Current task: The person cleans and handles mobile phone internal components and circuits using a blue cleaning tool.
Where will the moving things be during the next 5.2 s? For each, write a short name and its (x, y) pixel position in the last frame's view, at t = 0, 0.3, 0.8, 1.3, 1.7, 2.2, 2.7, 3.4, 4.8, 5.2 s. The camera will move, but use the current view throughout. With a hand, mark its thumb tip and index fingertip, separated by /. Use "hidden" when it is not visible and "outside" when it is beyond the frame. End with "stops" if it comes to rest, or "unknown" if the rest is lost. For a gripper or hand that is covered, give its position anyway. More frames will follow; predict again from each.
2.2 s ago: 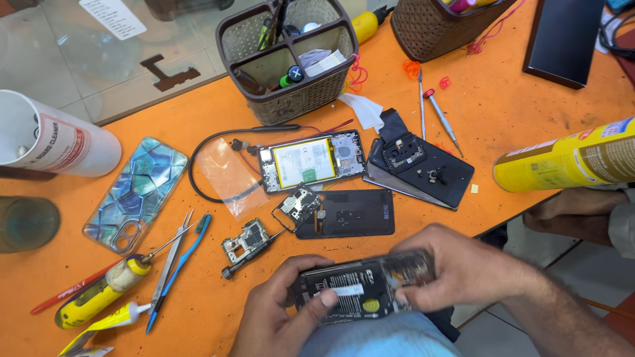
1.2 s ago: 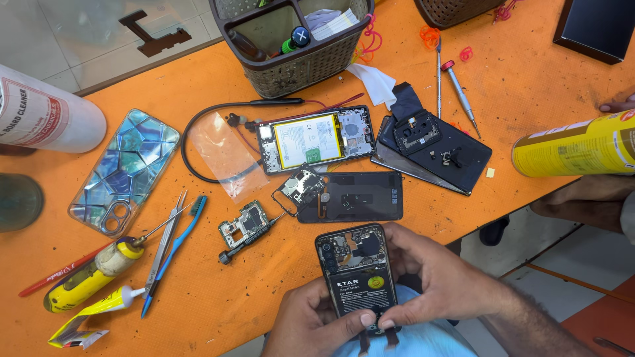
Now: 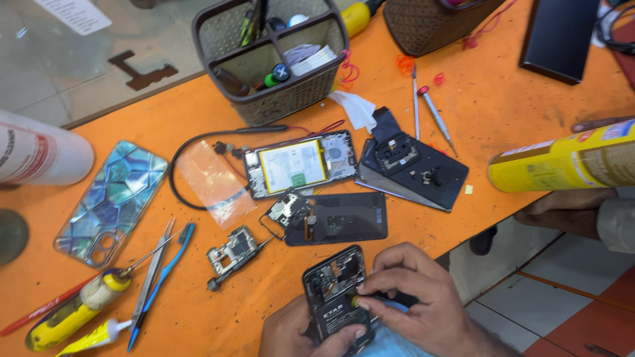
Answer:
opened black phone body with ribbon cables: (339, 300) (332, 293) (328, 281) (330, 285) (324, 283) (330, 289) (321, 291) (329, 296) stops
black ETAR phone battery: (343, 315) (338, 309) (324, 294) (322, 289) (315, 287) (320, 291) (308, 294) (318, 298) stops
thin metal pry tool: (416, 102) (416, 102) (416, 102) (416, 102) (408, 96) (424, 86) (288, 295) (264, 312) (284, 236) (290, 238)
left hand: (359, 331)/(345, 283) (348, 315)/(334, 272) (325, 305)/(314, 260) (313, 289)/(322, 256) (304, 295)/(305, 258) (306, 305)/(301, 261) (307, 307)/(324, 286) (291, 299)/(283, 289) (296, 261)/(296, 242) (300, 260)/(305, 240)
right hand: (365, 306)/(367, 288) (361, 300)/(361, 281) (395, 248)/(400, 239) (440, 107)/(448, 96) (407, 111)/(415, 108) (427, 106)/(433, 88) (347, 309)/(347, 295) (374, 328)/(372, 260) (371, 325)/(357, 261) (349, 329)/(342, 273)

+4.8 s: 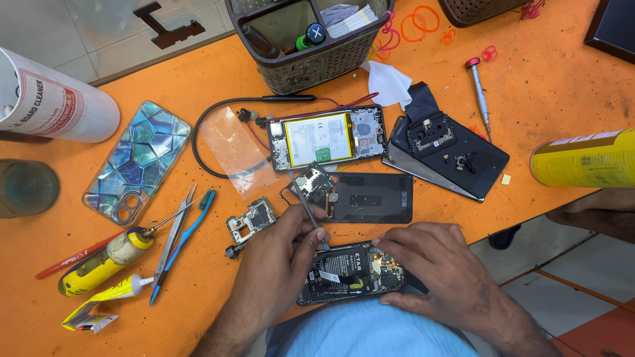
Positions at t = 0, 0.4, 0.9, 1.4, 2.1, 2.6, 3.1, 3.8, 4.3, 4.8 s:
opened black phone body with ribbon cables: (350, 273) (347, 273) (347, 270) (347, 270) (347, 270) (347, 270) (347, 270) (347, 270) (350, 273) (371, 274)
black ETAR phone battery: (341, 275) (343, 277) (352, 313) (398, 319) (372, 296) (380, 324) (378, 322) (192, 110) stops
thin metal pry tool: (308, 210) (315, 214) (254, 235) (262, 272) (267, 266) stops
left hand: (318, 236)/(318, 218) (322, 236)/(328, 216) (270, 257)/(268, 236) (253, 293)/(249, 269) (365, 315)/(360, 289) (366, 318)/(375, 303) (360, 320)/(363, 306) (188, 123)/(159, 93) (295, 238)/(273, 193) (360, 316)/(365, 239)
right hand: (387, 306)/(380, 243) (365, 307)/(363, 253) (380, 323)/(381, 310) (438, 331)/(435, 314) (393, 314)/(389, 291) (400, 316)/(393, 307) (403, 309)/(383, 301) (400, 283)/(412, 232) (397, 301)/(392, 233) (412, 303)/(408, 238)

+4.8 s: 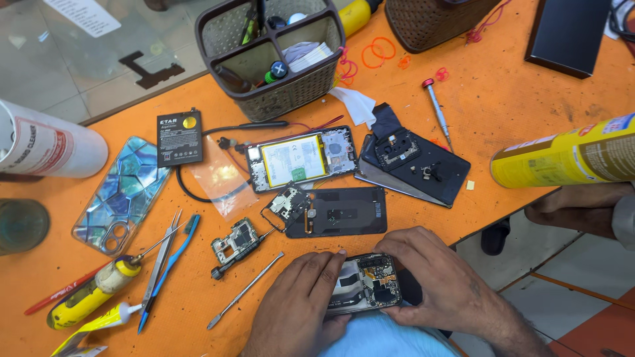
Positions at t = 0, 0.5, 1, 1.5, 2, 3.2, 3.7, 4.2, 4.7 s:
opened black phone body with ribbon cables: (349, 284) (415, 113) (419, 112) (402, 114) stops
blue toothbrush: (170, 267) (170, 267) (170, 267) (170, 267) (134, 301) (241, 294) (280, 297) (290, 306) (289, 299)
small notched phone circuit board: (236, 242) (236, 242) (236, 242) (236, 242) (220, 249) (322, 285) stops
left hand: (342, 326)/(341, 250) (402, 146)/(413, 82) (401, 127)/(418, 88) (207, 283)/(187, 257) (201, 278)/(202, 258) (242, 316)/(239, 297) (286, 303)/(290, 296) (293, 307)/(291, 300) (293, 301)/(291, 295)
right hand: (390, 309)/(381, 245) (430, 256)/(458, 204) (409, 267)/(425, 224) (323, 283)/(321, 265) (328, 295)/(328, 280) (328, 309)/(340, 271) (327, 308)/(340, 272) stops

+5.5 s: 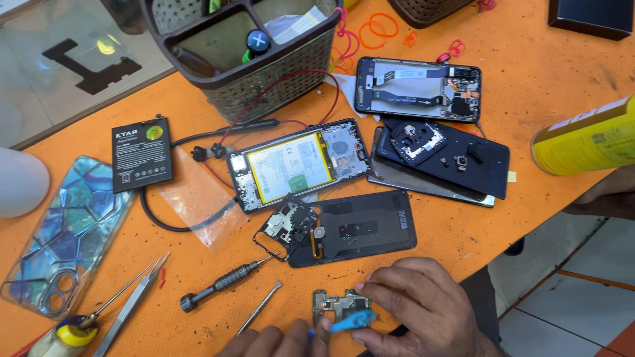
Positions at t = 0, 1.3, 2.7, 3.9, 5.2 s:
blue toothbrush: (309, 333) (280, 321) (291, 326) (279, 330) (279, 330)
left hand: (314, 331)/(294, 326) (303, 332)/(324, 306) (329, 329)/(343, 309) (312, 330)/(334, 317) (320, 334)/(324, 325)
right hand: (352, 334)/(364, 287) (352, 334)/(362, 286) (361, 347)/(368, 325) (360, 348)/(371, 326) (360, 341)/(373, 323)

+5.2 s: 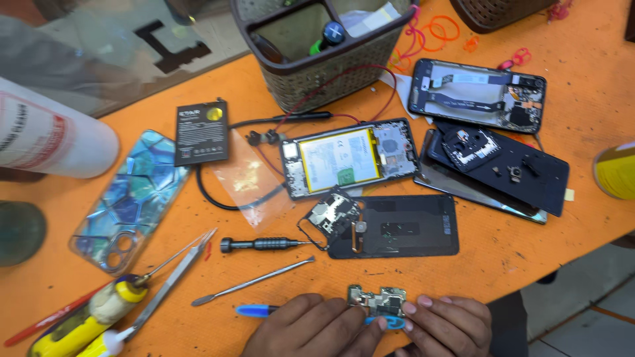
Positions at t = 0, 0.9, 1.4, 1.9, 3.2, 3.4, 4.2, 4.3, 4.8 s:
blue toothbrush: (320, 316) (324, 314) (321, 290) (325, 301) (315, 317) (313, 317) (307, 306) (318, 319) (322, 325)
left hand: (359, 327)/(364, 319) (369, 324)/(377, 317) (371, 316)/(379, 302) (380, 319)/(383, 309) (367, 321)/(371, 321) (375, 318)/(370, 315) (371, 324)/(374, 314) (374, 326)/(375, 321) (372, 328)/(376, 321)

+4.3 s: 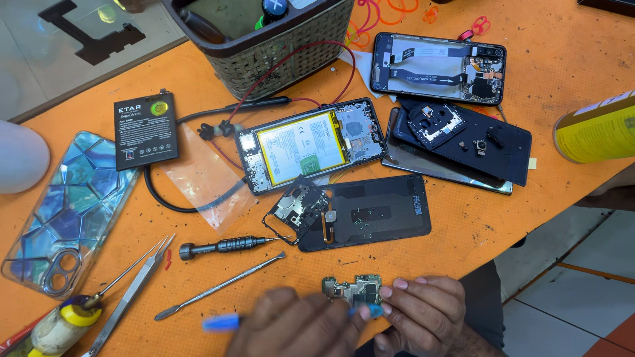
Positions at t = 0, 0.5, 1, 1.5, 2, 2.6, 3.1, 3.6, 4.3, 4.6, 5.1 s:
blue toothbrush: (294, 317) (299, 322) (298, 307) (297, 297) (288, 300) (294, 305) (284, 302) (290, 313) (291, 293) (287, 299) (283, 289)
left hand: (353, 317)/(354, 312) (352, 318)/(354, 311) (353, 307)/(362, 293) (355, 309)/(358, 298) (346, 311)/(347, 307) (360, 306)/(360, 303) (340, 314)/(348, 313) (353, 312)/(351, 316) (293, 311)/(315, 290) (312, 299)/(280, 290) (307, 274)/(274, 281)
right hand: (373, 337)/(390, 310) (376, 338)/(392, 310) (377, 339)/(386, 312) (376, 340)/(386, 312) (373, 338)/(383, 311) (375, 337)/(387, 311) (374, 338)/(386, 311) (375, 335)/(382, 316) (373, 340)/(370, 305) (373, 341)/(366, 304) (371, 335)/(387, 313)

